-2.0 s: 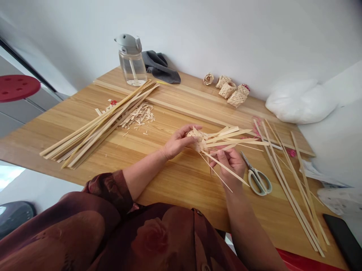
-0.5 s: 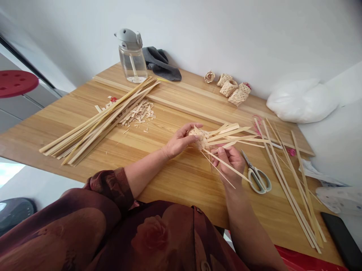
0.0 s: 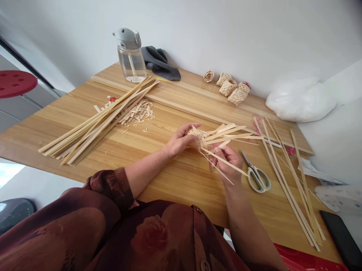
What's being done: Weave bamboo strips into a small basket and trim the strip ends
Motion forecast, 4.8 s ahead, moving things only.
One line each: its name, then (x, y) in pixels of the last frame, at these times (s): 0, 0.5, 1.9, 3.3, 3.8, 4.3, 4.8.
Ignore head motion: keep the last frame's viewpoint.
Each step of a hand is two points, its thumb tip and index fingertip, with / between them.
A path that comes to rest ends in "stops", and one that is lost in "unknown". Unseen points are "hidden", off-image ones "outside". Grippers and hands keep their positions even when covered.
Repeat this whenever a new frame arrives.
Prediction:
unfinished woven bamboo basket with long loose strips: (200, 139) (200, 141) (204, 149) (206, 155) (206, 157) stops
left hand: (199, 136)/(200, 126) (200, 138)/(204, 126) (209, 156)/(205, 141) (203, 163)/(208, 146) (207, 166)/(211, 149) (211, 169)/(211, 150) (212, 169)/(210, 151)
right hand: (214, 147)/(212, 147) (211, 150)/(208, 154) (203, 162)/(200, 167) (207, 168)/(207, 180) (204, 174)/(207, 184) (206, 175)/(212, 188) (208, 175)/(210, 192)

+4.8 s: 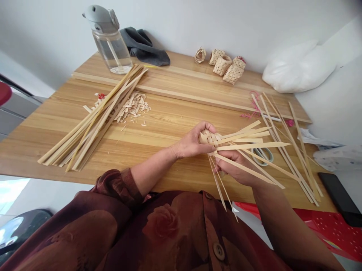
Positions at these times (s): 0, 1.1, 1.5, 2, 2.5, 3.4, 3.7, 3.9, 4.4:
unfinished woven bamboo basket with long loose strips: (213, 142) (212, 143) (214, 144) (213, 143) (213, 145) (213, 147) (214, 148) (216, 148) (217, 149)
right hand: (215, 158)/(218, 172) (217, 157)/(221, 173) (217, 156)/(220, 167) (219, 158)/(219, 169) (216, 156)/(216, 162) (218, 153)/(216, 159) (217, 153)/(217, 160) (222, 163)/(217, 166) (224, 162)/(223, 161)

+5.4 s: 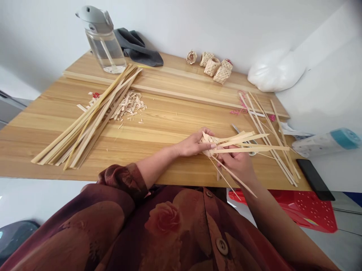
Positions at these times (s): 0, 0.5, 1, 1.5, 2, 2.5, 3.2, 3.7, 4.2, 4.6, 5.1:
unfinished woven bamboo basket with long loose strips: (210, 144) (209, 147) (212, 140) (213, 136) (208, 135) (206, 139) (205, 134) (205, 139) (208, 150) (203, 135) (202, 135)
left hand: (218, 146)/(213, 136) (214, 146)/(212, 128) (210, 145)/(214, 127) (209, 134)/(213, 123) (212, 128)/(212, 122) (214, 131)/(214, 128) (211, 125)/(211, 126) (214, 133)/(214, 128) (219, 154)/(223, 140) (207, 122)/(210, 126) (208, 122)/(208, 124)
right hand: (215, 147)/(216, 153) (257, 135)/(252, 137) (225, 142)/(217, 130) (224, 140)/(222, 122) (220, 137)/(219, 131) (212, 140)/(218, 141) (215, 141)/(214, 133) (212, 140)/(219, 143) (235, 121)/(246, 126) (216, 134)/(212, 130) (207, 133)/(213, 136)

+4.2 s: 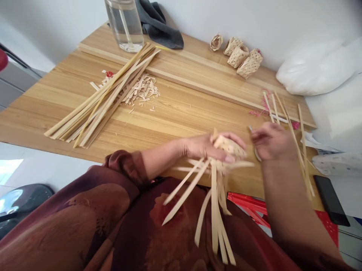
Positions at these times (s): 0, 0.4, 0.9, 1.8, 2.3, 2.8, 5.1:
unfinished woven bamboo basket with long loose strips: (224, 152) (219, 134) (218, 135) (221, 133) (226, 132) (219, 137) (197, 100)
left hand: (238, 160)/(242, 144) (228, 121)/(229, 126) (229, 121)/(226, 123) (232, 125)/(220, 122) (223, 110)/(228, 122) (232, 130)/(224, 126) (202, 89)/(192, 91)
right hand: (260, 124)/(270, 132) (234, 136)/(229, 131) (226, 133)/(230, 138) (232, 124)/(239, 133) (240, 126)/(236, 133) (227, 127)/(233, 137) unknown

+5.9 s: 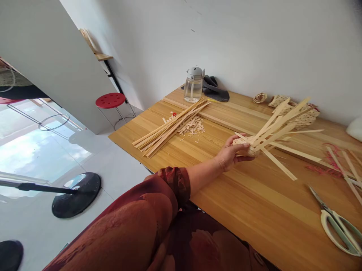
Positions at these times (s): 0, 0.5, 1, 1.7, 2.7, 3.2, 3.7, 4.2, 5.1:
unfinished woven bamboo basket with long loose strips: (248, 146) (252, 154) (256, 158) (253, 158) (255, 161) (260, 162) (255, 160) (254, 161) (255, 158)
left hand: (252, 144)/(247, 136) (260, 156)/(247, 142) (262, 162)/(254, 148) (259, 159)/(246, 145) (265, 168)/(255, 151) (258, 155)/(257, 149) (266, 170)/(250, 150) (262, 179)/(256, 147) (263, 173)/(250, 144)

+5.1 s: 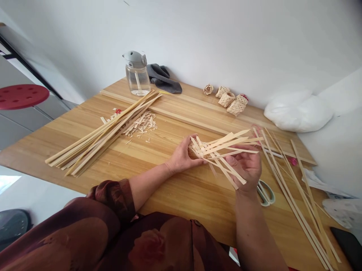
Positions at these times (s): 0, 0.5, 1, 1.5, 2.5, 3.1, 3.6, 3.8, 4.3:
left hand: (207, 162)/(197, 136) (207, 165)/(198, 137) (208, 169)/(201, 140) (206, 164)/(198, 137) (205, 155)/(197, 141) (206, 156)/(203, 141) (206, 156)/(204, 140) (205, 151)/(199, 143) (206, 151)/(199, 145)
right hand: (227, 156)/(238, 147) (224, 160)/(231, 149) (223, 163)/(230, 161) (250, 166)/(227, 157) (216, 155)/(217, 153) (221, 153)/(214, 157) (219, 153)/(213, 157) (215, 157)/(210, 153) (212, 160)/(207, 153)

